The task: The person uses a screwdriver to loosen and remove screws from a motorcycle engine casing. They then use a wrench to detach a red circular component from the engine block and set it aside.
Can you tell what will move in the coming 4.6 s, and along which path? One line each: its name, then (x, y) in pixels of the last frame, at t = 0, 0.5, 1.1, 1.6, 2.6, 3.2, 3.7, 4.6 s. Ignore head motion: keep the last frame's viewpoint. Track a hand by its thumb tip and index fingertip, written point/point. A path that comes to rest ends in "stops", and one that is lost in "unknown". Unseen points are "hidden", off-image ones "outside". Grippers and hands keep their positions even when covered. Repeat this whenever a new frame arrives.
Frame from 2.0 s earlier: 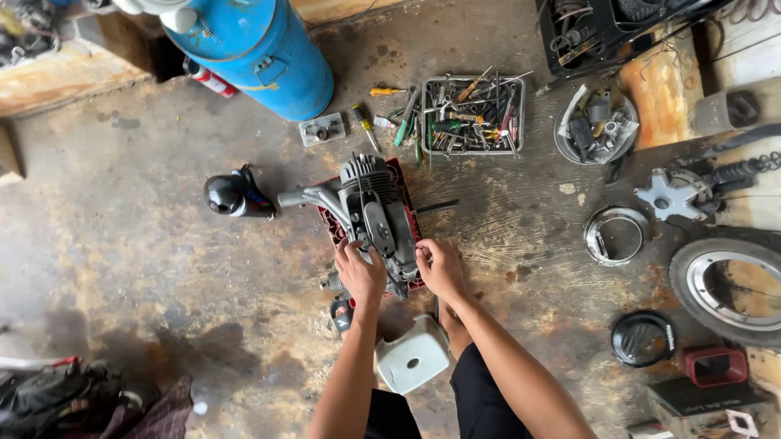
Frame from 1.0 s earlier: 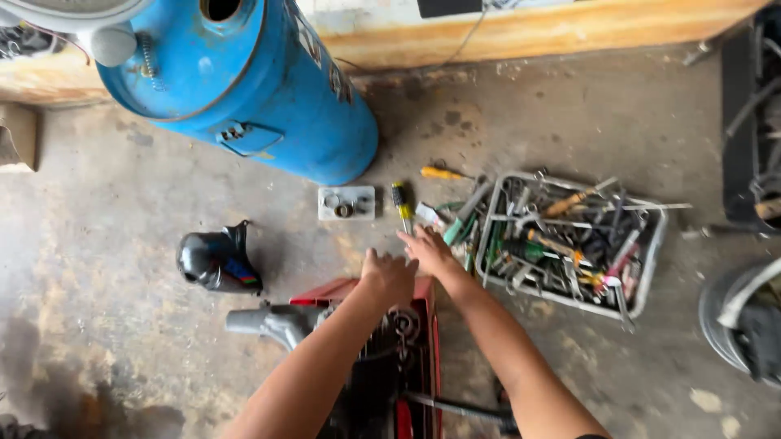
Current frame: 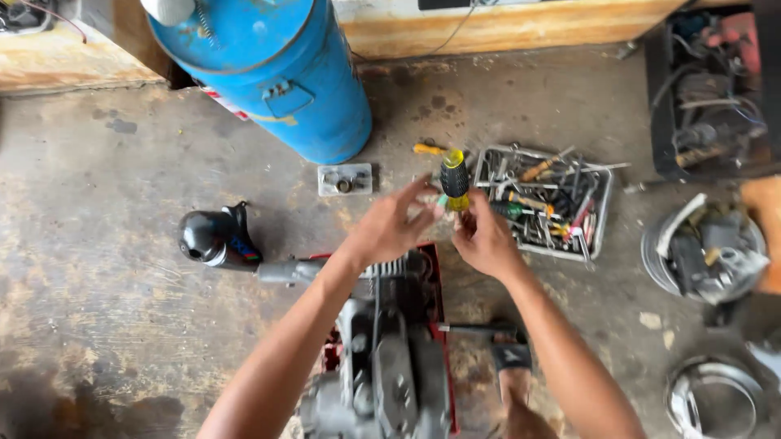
yellow and black screwdriver: (456, 193) (538, 296) (512, 362) (548, 422) outside outside outside outside
left hand: (434, 211)/(429, 177) (416, 407)/(391, 370) (400, 371)/(392, 333) (391, 339)/(376, 318) (338, 388)/(326, 338) (406, 435)/(402, 409) (393, 418)/(403, 409) (408, 420)/(392, 403)
right hand: (461, 227)/(461, 196) (515, 382)/(503, 329) outside/(494, 375) outside/(559, 407) outside outside outside outside

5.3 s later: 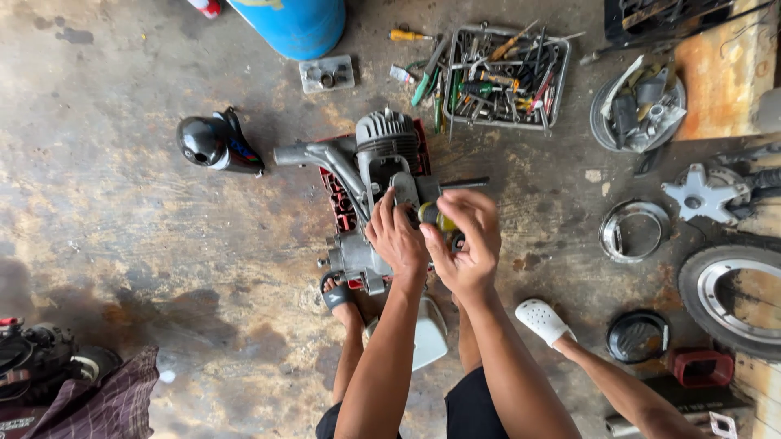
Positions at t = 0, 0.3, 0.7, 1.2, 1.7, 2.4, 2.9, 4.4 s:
right hand: (424, 224)/(437, 198) (438, 223)/(446, 196) (434, 221)/(446, 195) (442, 219)/(446, 188) (446, 215)/(453, 184) (436, 218)/(446, 194) (432, 218)/(442, 193) (412, 213)/(426, 209)

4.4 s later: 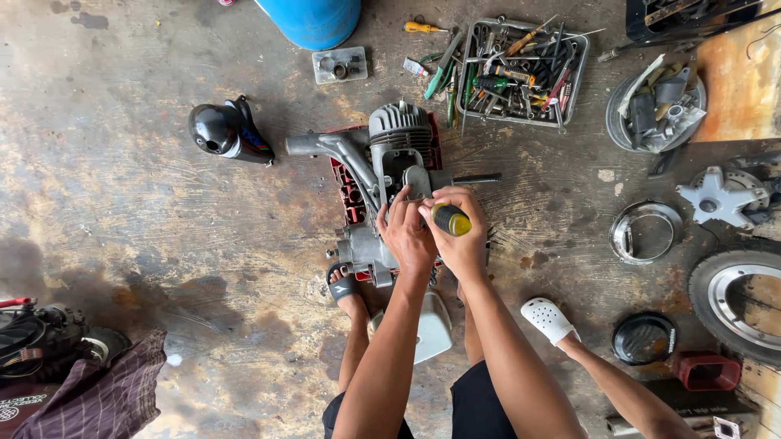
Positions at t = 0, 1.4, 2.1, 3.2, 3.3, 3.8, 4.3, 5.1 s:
yellow and black screwdriver: (445, 217) (455, 207) (469, 213) (472, 213) (473, 214) (474, 213) stops
right hand: (420, 208)/(435, 205) (431, 206)/(430, 208) (438, 208)/(441, 211) (440, 206)/(445, 212) (440, 207)/(445, 214) (441, 205)/(445, 212) (442, 206)/(447, 214) (447, 205)/(452, 212)

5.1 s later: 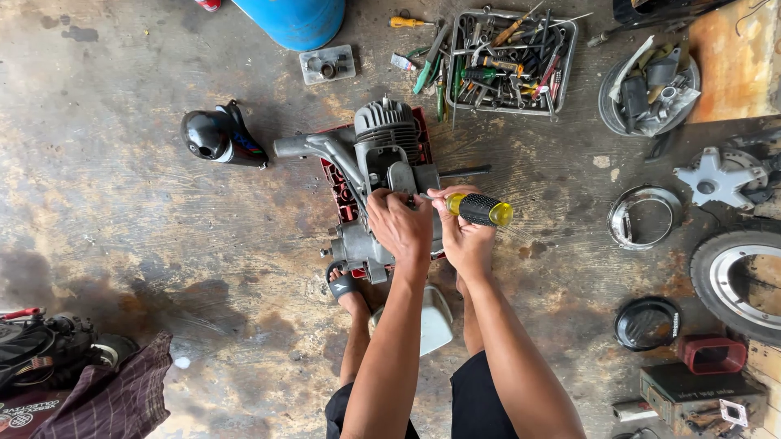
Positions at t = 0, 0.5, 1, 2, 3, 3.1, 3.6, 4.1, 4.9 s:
yellow and black screwdriver: (467, 206) (468, 199) (478, 192) (459, 209) (579, 228) (614, 225) (763, 247) (620, 370) (500, 258)
small metal screw: hidden hidden hidden (431, 218) (496, 235) (522, 236) (585, 247) (510, 314) hidden
left hand: (415, 200)/(408, 202) (422, 205)/(414, 198) (424, 204)/(422, 194) (428, 215)/(427, 214) (496, 244)/(483, 236) (515, 245)/(501, 237) (579, 253)/(558, 245) (510, 313)/(497, 304) (471, 230)/(471, 225)
right hand: (434, 199)/(439, 207) (433, 196)/(437, 199) (444, 192)/(449, 193) (431, 230)/(433, 216) (511, 238)/(511, 227) (541, 242)/(538, 229) (613, 258)/(608, 240) (527, 329)/(517, 311) (475, 228)/(470, 221)

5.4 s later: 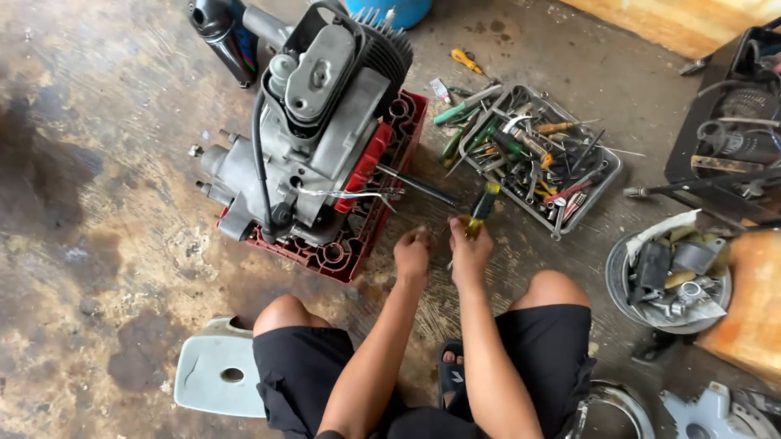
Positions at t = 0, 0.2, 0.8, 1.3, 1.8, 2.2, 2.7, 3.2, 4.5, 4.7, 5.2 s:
yellow and black screwdriver: (478, 217) (480, 231) (449, 235) (481, 226) (471, 240) stops
green and black screwdriver: (512, 145) (512, 145) (512, 145) (512, 145) (518, 152) (524, 159) (534, 173) (403, 232) (419, 215) stops
left hand: (421, 230)/(424, 229) (420, 244)/(427, 249) (426, 254)/(429, 257) (433, 237)/(439, 239) (486, 202)/(490, 200) (481, 202)/(484, 202) (457, 208)/(458, 201) (387, 211)/(399, 211) (332, 199)/(336, 204) stops
right hand: (455, 221)/(457, 221) (454, 233)/(458, 235) (444, 243)/(453, 240) (473, 232)/(491, 226) (512, 141)/(515, 124) (499, 151)/(506, 136) (530, 158)/(570, 151) (420, 248)/(422, 216) (433, 221)/(430, 233) (430, 221)/(430, 234) (431, 217)/(426, 226)

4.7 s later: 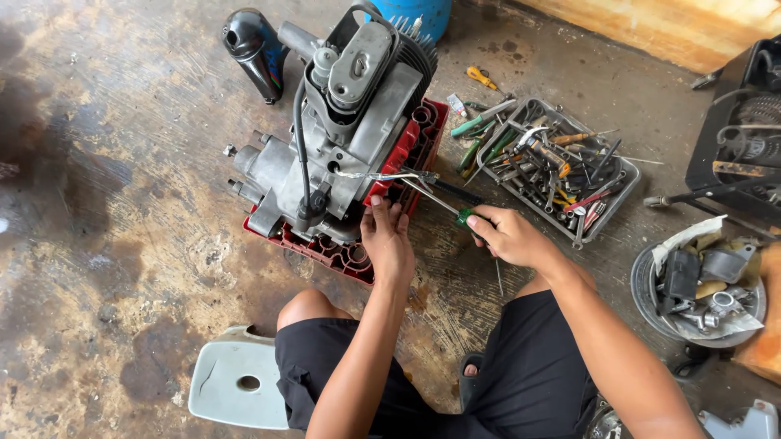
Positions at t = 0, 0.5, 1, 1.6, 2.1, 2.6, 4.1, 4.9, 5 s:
right hand: (473, 221)/(471, 236) (474, 218)/(466, 230) (472, 213)/(465, 224) (468, 215)/(478, 234) (471, 223)/(472, 205) (468, 222)/(463, 206) (455, 207)/(451, 212) (449, 210)/(446, 210) (449, 212)/(446, 213)

